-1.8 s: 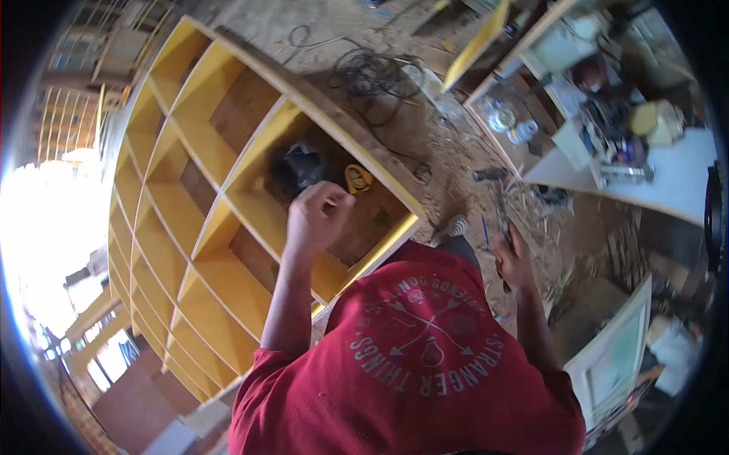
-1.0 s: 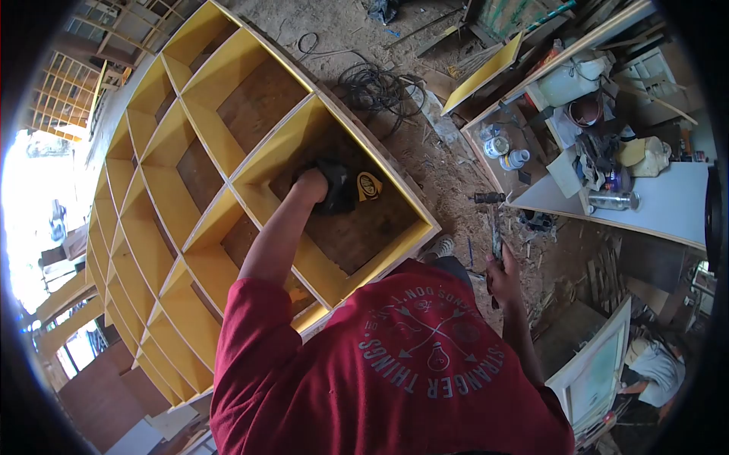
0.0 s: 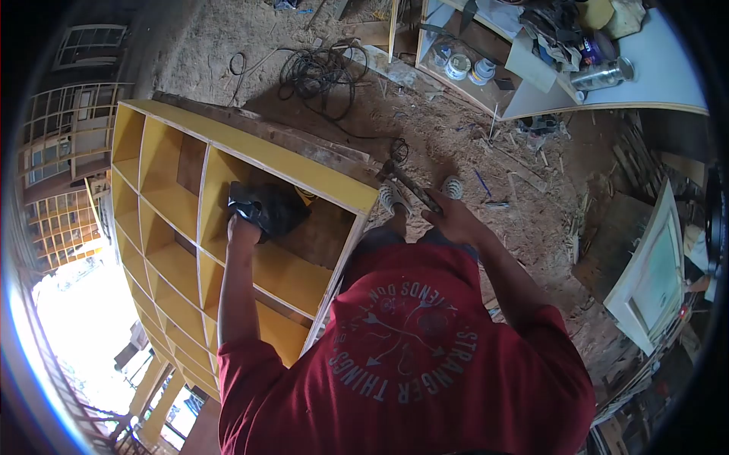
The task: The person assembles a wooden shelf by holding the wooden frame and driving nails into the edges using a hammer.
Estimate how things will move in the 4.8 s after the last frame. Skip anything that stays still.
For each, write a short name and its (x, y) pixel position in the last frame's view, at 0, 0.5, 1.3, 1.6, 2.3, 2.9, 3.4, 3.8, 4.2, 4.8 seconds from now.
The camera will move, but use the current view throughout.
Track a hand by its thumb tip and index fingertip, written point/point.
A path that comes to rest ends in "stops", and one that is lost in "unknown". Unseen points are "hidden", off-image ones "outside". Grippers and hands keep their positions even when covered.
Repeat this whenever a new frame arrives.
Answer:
hammer: (415, 189) (417, 186) (426, 188) (426, 177) (424, 174) (417, 180) (438, 161) (437, 177) (430, 201) (423, 209)
left hand: (262, 212)/(256, 201) (260, 175)/(257, 169) (378, 185)/(376, 185) (379, 186)/(375, 186) (382, 187)/(374, 186) (379, 190)/(370, 188) (379, 190)/(370, 188) (377, 170)/(360, 164) (355, 239)/(347, 234) (367, 246)/(359, 245)
right hand: (424, 214)/(426, 190) (430, 208)/(431, 195) (438, 214)/(440, 207) (438, 196)/(440, 188) (440, 193)/(440, 184) (439, 197)/(437, 191) (442, 189)/(445, 181) (451, 201)/(451, 194) (454, 213)/(452, 201) (442, 183)/(441, 184)

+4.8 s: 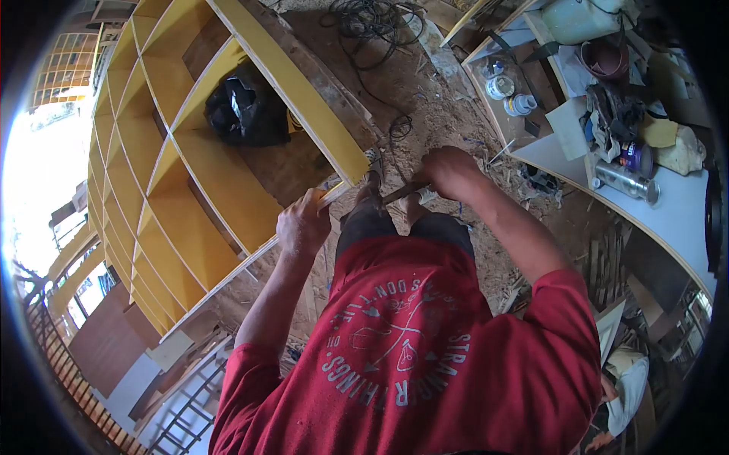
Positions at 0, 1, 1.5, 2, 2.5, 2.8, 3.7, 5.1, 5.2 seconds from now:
hammer: (399, 195) (417, 172) (447, 154) (463, 164) (421, 221) (402, 186) (395, 187) (397, 179) (413, 167)
right hand: (430, 181)/(429, 181) (424, 199)/(414, 210) (443, 187)/(437, 192) (450, 192)/(441, 197) (449, 211)/(450, 205) (444, 183)/(444, 183) (426, 184)/(424, 179) (421, 205)/(415, 204) (426, 202)/(422, 202)

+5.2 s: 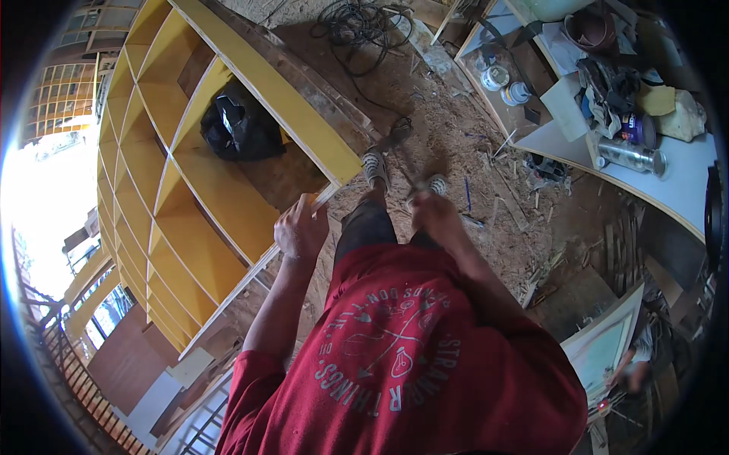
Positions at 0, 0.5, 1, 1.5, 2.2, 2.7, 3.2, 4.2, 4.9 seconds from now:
hammer: (407, 165) (420, 166) (433, 153) (391, 175) (411, 150) (415, 103) (421, 38) outside outside
black plastic bag: (240, 124) (240, 124) (240, 124) (240, 124) (240, 124) (239, 131) (210, 148) (179, 62) (185, 68)
left hand: (324, 201)/(314, 199) (322, 200)/(313, 198) (320, 205)/(311, 202) (324, 207)/(315, 199) (277, 172)/(271, 155) (249, 134)/(231, 124) (164, 138)/(159, 141) (178, 54)/(177, 63) (169, 63)/(175, 61)
right hand: (423, 199)/(420, 200) (427, 196)/(429, 192) (428, 189)/(420, 198) (406, 200)/(413, 209) (422, 179)/(427, 190) (427, 140)/(442, 156) (444, 59)/(456, 69) outside outside

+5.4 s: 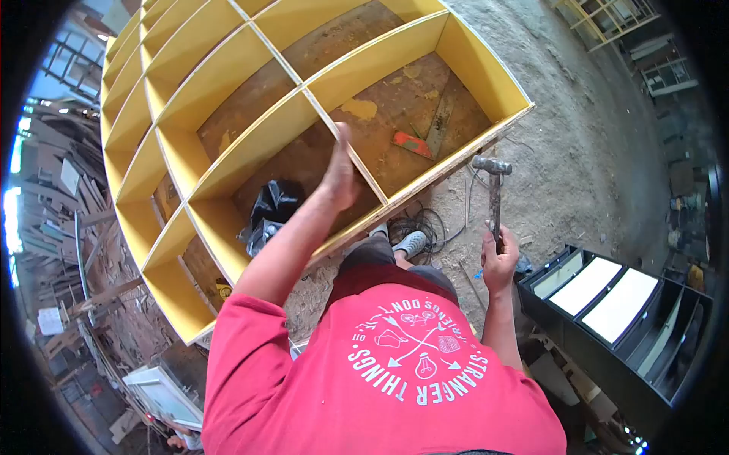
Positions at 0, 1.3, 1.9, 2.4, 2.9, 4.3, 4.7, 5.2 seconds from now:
hammer: (496, 200) (446, 119) (419, 84) stops
left hand: (338, 125)/(368, 137) (369, 155)/(367, 152) (389, 204)/(350, 146) (394, 200)/(370, 155) (391, 202)/(371, 154) (283, 224)/(281, 206) (284, 212)/(279, 201) (272, 219)/(275, 210)
right hand: (486, 231)/(485, 228) (441, 161)/(446, 151) (410, 125)/(414, 111) stops

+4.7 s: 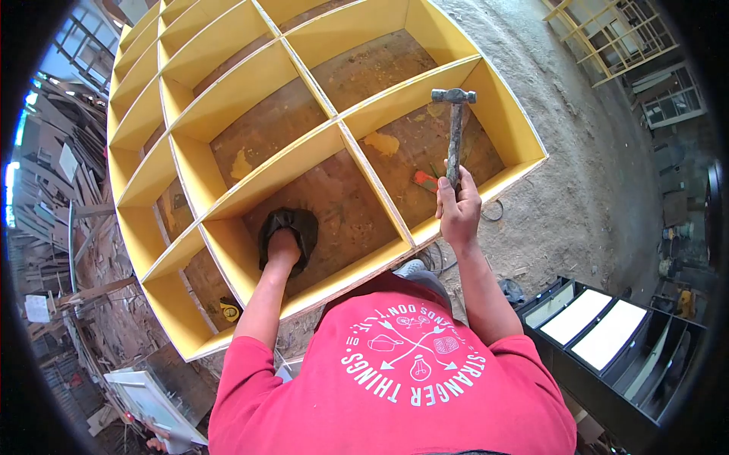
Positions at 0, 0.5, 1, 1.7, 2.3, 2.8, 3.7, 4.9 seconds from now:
hammer: (456, 136) (454, 138) (451, 137) (455, 138) (503, 147) (568, 146) (480, 260) (465, 282)
small metal nail: hidden hidden hidden (395, 197) (423, 175) (425, 218) (427, 289) hidden
left hand: (298, 238)/(293, 227) (287, 247)/(289, 236) (269, 248)/(271, 240) (395, 209)/(395, 202) (417, 183)/(417, 177) (438, 146)/(438, 145) (430, 298)/(423, 283) (418, 259)/(416, 252)
right hand: (442, 179)/(444, 165) (441, 179)/(445, 165) (438, 178)/(442, 169) (441, 178)/(446, 166) (490, 181)/(488, 165) (563, 177)/(558, 163) (516, 251)/(508, 239) (501, 278)/(499, 264)

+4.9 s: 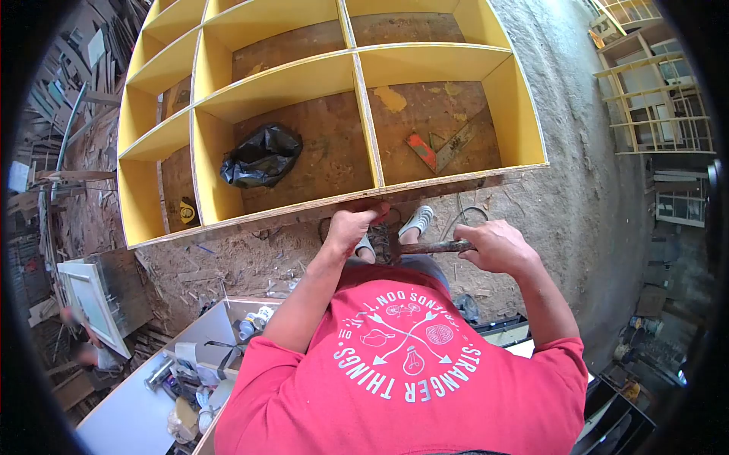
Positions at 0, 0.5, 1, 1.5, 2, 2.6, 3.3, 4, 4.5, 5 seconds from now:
hammer: (424, 248) (427, 245) (423, 245) (429, 242) (428, 247) (424, 234) (436, 273) (427, 251) (435, 242) (428, 240)
left hand: (383, 206)/(384, 201) (383, 203)/(384, 204) (383, 207)/(382, 210) (372, 160)/(361, 159) (386, 168)/(371, 164) (390, 177)/(368, 166) (389, 175)/(371, 162) (388, 175)/(370, 164) (385, 172)/(373, 169) (385, 186)/(367, 162)
right hand: (462, 257)/(465, 243) (460, 249)/(452, 232) (454, 244)/(451, 228) (461, 252)/(456, 235) (458, 248)/(450, 235) (459, 243)/(447, 231) (462, 256)/(451, 245) (462, 246)/(448, 234) (470, 248)/(455, 234) (463, 243)/(449, 230)

